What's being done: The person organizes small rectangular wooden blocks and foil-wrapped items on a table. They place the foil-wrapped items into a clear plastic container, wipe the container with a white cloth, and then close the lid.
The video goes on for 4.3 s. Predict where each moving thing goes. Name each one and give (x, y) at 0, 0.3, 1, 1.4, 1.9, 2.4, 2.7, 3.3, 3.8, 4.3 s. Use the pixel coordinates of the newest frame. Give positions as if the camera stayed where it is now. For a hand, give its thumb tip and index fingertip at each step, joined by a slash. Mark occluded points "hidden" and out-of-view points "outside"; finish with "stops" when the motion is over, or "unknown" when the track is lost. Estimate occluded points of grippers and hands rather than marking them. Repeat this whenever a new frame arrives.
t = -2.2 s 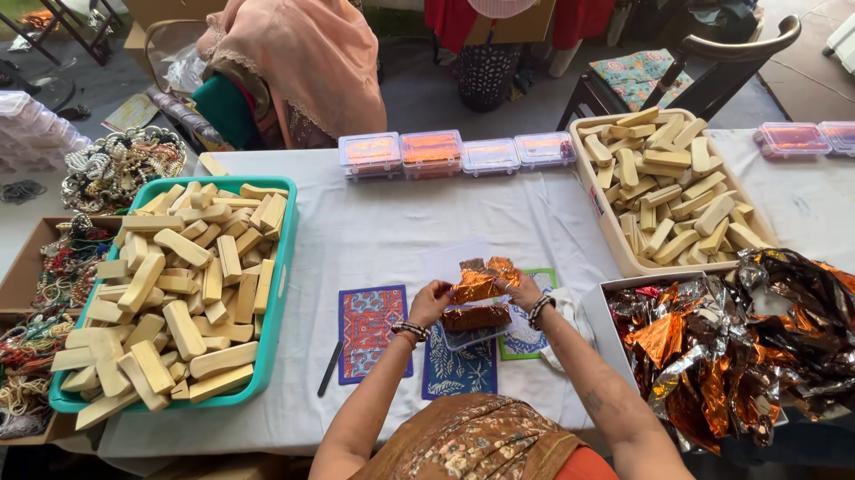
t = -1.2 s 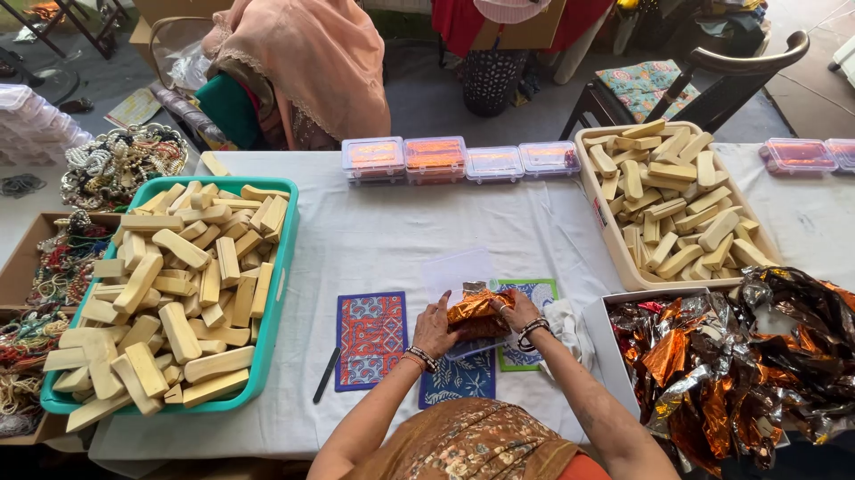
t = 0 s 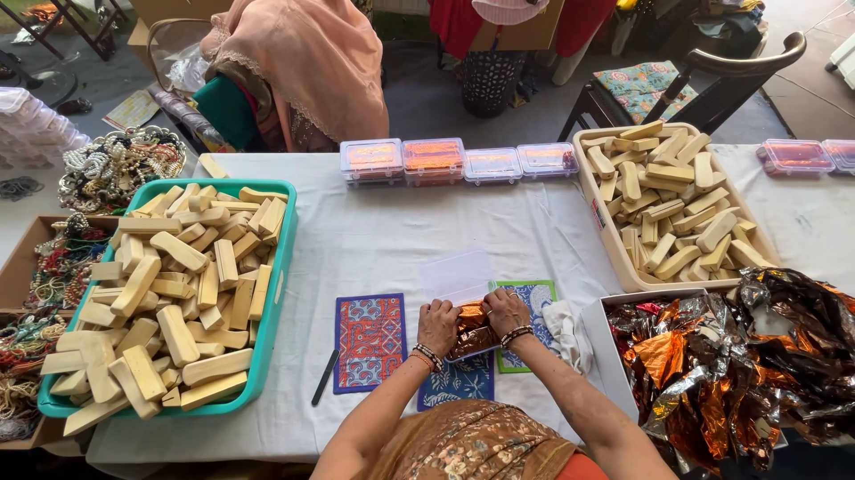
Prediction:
clear plastic container with hinged lid: (470, 333) (470, 333) (479, 326) (471, 324) (473, 322) (473, 322) (476, 325) (499, 266) stops
left hand: (458, 320)/(459, 311) (461, 324)/(460, 310) (466, 320)/(463, 304) (469, 347)/(468, 316) (471, 341)/(451, 303) (469, 345)/(430, 304) (467, 349)/(430, 304) (474, 273)/(456, 245) (459, 257)/(448, 227) (463, 270)/(443, 232)
right hand: (482, 304)/(488, 302) (487, 310)/(490, 302) (548, 288)/(539, 280) (485, 332)/(485, 303) (485, 332)/(501, 298) (488, 328)/(511, 311) (501, 330)/(514, 311) (537, 268)/(538, 252) (563, 256)/(540, 248) (536, 269)/(544, 244)

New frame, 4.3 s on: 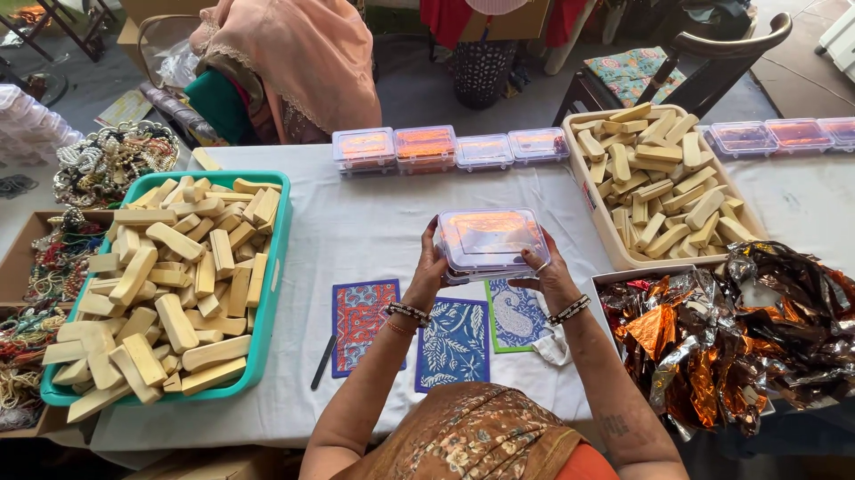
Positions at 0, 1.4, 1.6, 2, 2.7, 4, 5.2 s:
clear plastic container with hinged lid: (492, 244) (468, 302) (467, 305) (467, 305) (468, 304) (469, 303) (499, 187)
left hand: (453, 253)/(434, 217) (453, 299)/(435, 281) (453, 310)/(431, 284) (453, 306)/(433, 283) (452, 303)/(435, 278) (450, 304)/(433, 283) (435, 299)/(432, 280)
right hand: (525, 249)/(533, 226) (490, 305)/(505, 282) (484, 315)/(485, 288) (453, 341)/(459, 298) (490, 335)/(471, 304) (501, 300)/(514, 284) (536, 196)/(520, 200)

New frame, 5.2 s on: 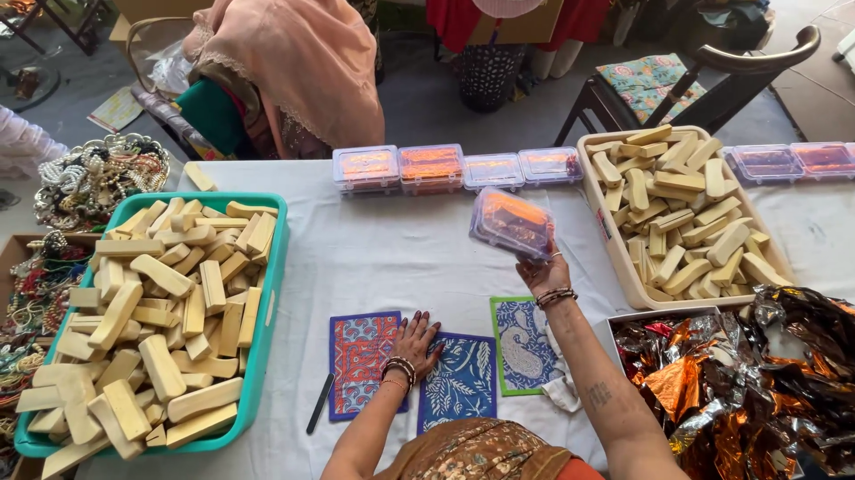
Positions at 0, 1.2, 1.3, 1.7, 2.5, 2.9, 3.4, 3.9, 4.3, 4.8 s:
clear plastic container with hinged lid: (512, 225) (493, 343) (492, 343) (488, 344) (487, 344) (477, 348) (478, 348) (483, 345) (481, 352) (476, 354)
white cloth: (562, 388) (576, 362) (578, 367) (523, 340) (482, 358) (502, 342) (501, 348) (518, 342) (520, 343) (501, 341)
left hand: (441, 345)/(438, 322) (482, 365)/(479, 332) (480, 365)/(476, 332) (480, 365)/(467, 327) (470, 378)/(455, 327) (476, 383)/(458, 326) (477, 382)/(461, 324) (470, 334)/(432, 316) (475, 350)/(466, 344) (471, 350)/(465, 343)
right hand: (552, 237)/(534, 240) (557, 372)/(566, 349) (562, 376)/(566, 355) (521, 316)/(518, 305) (471, 357)/(468, 329) (504, 335)/(504, 308) (502, 351)/(501, 322) (521, 337)/(525, 314) (522, 340)/(521, 317) (487, 343)/(489, 317)

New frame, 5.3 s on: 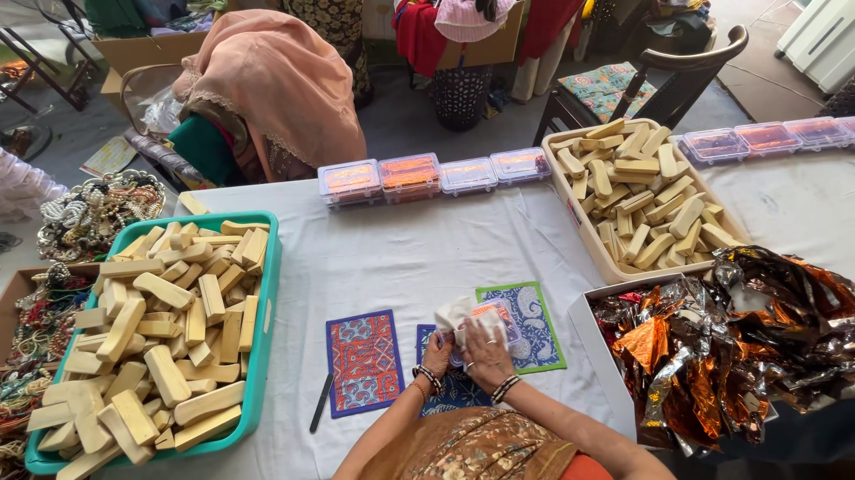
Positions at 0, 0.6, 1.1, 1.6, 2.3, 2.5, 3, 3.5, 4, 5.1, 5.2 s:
clear plastic container with hinged lid: (478, 332) (470, 335) (475, 338) (460, 328) (468, 323) (462, 316) (473, 320) (445, 295) (468, 324) (469, 334) (468, 334)
white cloth: (461, 316) (490, 294) (502, 310) (499, 298) (506, 304) (512, 310) (516, 308) (480, 335) (516, 315) (422, 329) (423, 328)
left hand: (455, 331)/(451, 331) (454, 332)/(452, 333) (459, 332)/(446, 309) (432, 324)/(421, 303) (435, 323)/(424, 298) (426, 317)/(410, 304) (464, 337)/(463, 327) (442, 318)/(431, 305) (434, 318)/(429, 301) (433, 334)/(436, 329) (429, 335)/(435, 326)
right hand: (466, 353)/(464, 322) (497, 311)/(505, 292) (505, 320)/(512, 305) (498, 309)/(489, 297) (510, 305)/(490, 296) (513, 304)/(486, 300) (508, 304)/(480, 307) (496, 313)/(464, 315) (510, 313)/(501, 313) (425, 352)/(421, 324) (425, 346)/(418, 325)

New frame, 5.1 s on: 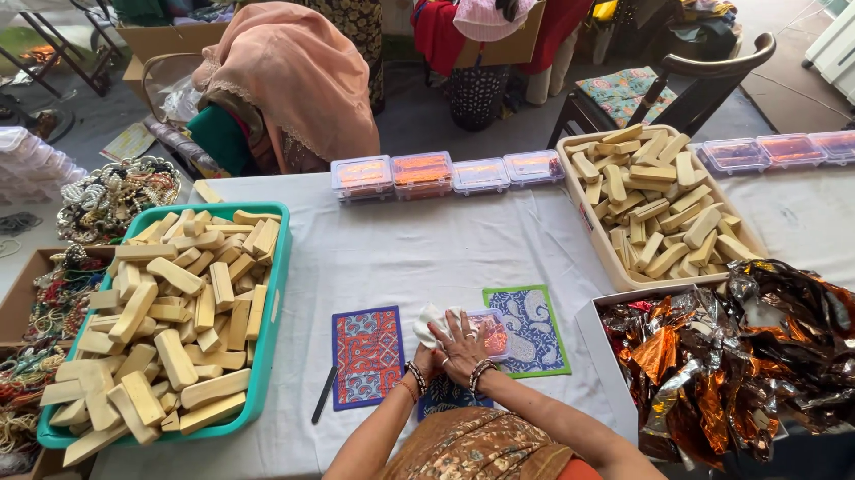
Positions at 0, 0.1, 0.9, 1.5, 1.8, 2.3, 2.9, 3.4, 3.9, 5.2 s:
clear plastic container with hinged lid: (478, 335) (477, 334) (467, 332) (466, 332) (469, 331) (463, 337) (467, 334) (456, 336) (457, 338) (487, 347)
white cloth: (433, 327) (433, 326) (470, 328) (497, 315) (503, 297) (445, 320) (452, 330) (463, 297) (476, 315) (510, 332)
right hand: (434, 350)/(431, 322) (435, 344)/(428, 322) (454, 347)/(449, 320) (503, 319)/(504, 310) (515, 300)/(511, 285) (453, 331)/(449, 310) (455, 352)/(451, 324) (466, 308)/(473, 282) (484, 325)/(487, 300) (503, 330)/(500, 332)

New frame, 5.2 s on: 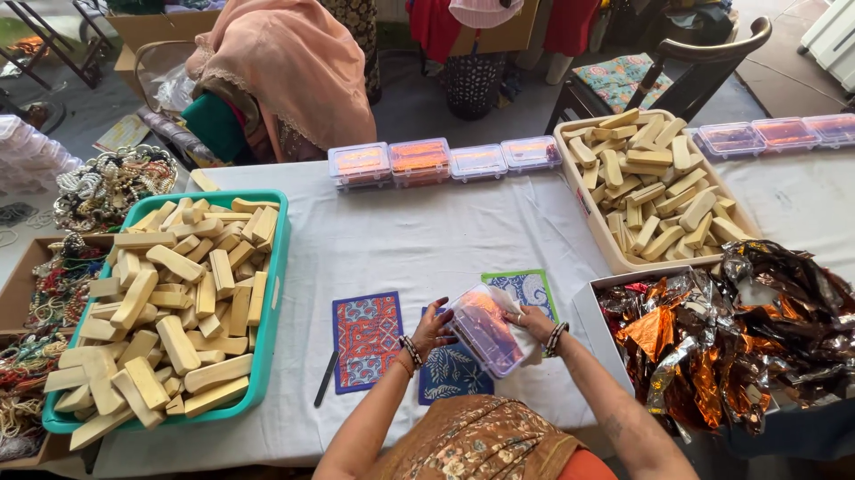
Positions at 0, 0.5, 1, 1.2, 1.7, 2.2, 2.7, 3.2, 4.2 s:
clear plastic container with hinged lid: (489, 332) (486, 323) (465, 326) (469, 321) (475, 318) (468, 325) (474, 320) (484, 317) (473, 320)
white cloth: (512, 317) (516, 289) (475, 302) (482, 281) (472, 314) (471, 299) (496, 282) (450, 300) (485, 303)
left hand: (450, 309)/(448, 300) (466, 324)/(467, 323) (454, 326)/(454, 326) stops
right hand: (505, 315)/(502, 318) (509, 277)/(514, 275) (471, 321)/(465, 290) (481, 300)/(486, 273) (470, 332)/(466, 309) (459, 311)/(458, 288) (501, 299)/(500, 279) (451, 310)/(453, 302) (489, 325)/(488, 301)

